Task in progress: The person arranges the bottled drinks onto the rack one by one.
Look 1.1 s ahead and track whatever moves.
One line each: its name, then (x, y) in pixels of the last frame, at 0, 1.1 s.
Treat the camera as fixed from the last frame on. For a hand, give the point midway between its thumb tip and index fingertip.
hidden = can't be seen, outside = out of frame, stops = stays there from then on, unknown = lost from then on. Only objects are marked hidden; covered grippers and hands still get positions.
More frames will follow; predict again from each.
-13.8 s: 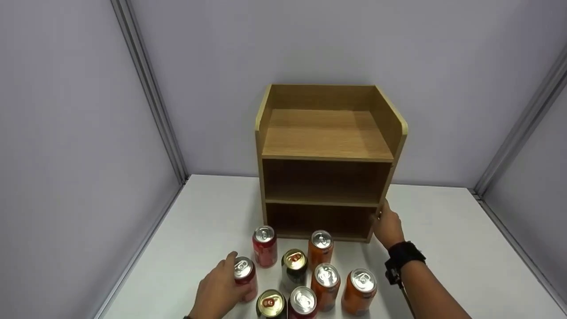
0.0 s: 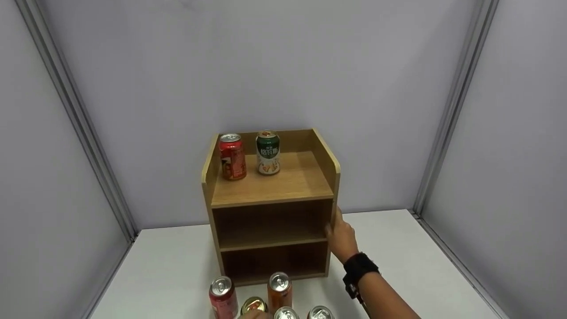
left hand: outside (284, 236)

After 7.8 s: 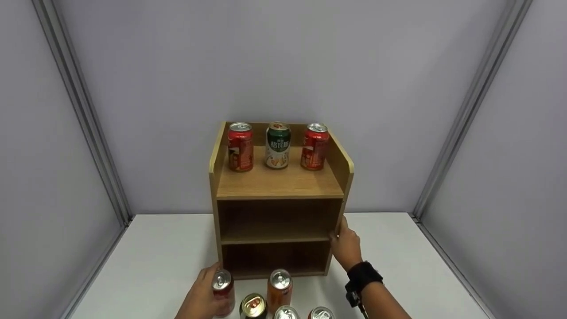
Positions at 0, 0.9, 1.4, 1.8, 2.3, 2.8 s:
red soda can: (223, 292) (222, 292) (228, 280) (228, 270) (232, 252) (245, 210)
left hand: (229, 280) (227, 282) (233, 268) (233, 258) (236, 239) (251, 200)

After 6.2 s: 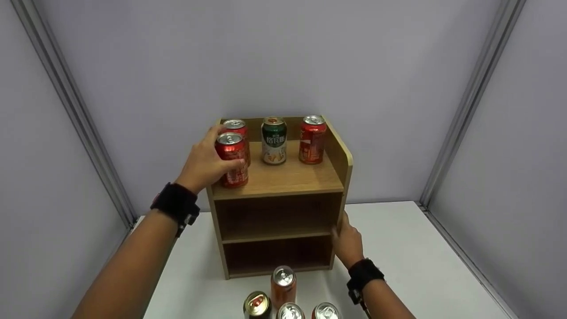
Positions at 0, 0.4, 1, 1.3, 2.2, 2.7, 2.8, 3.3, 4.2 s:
left hand: (238, 143) (237, 146) (233, 147) (229, 150) (253, 217) (265, 260) (268, 270) (264, 298) (265, 305)

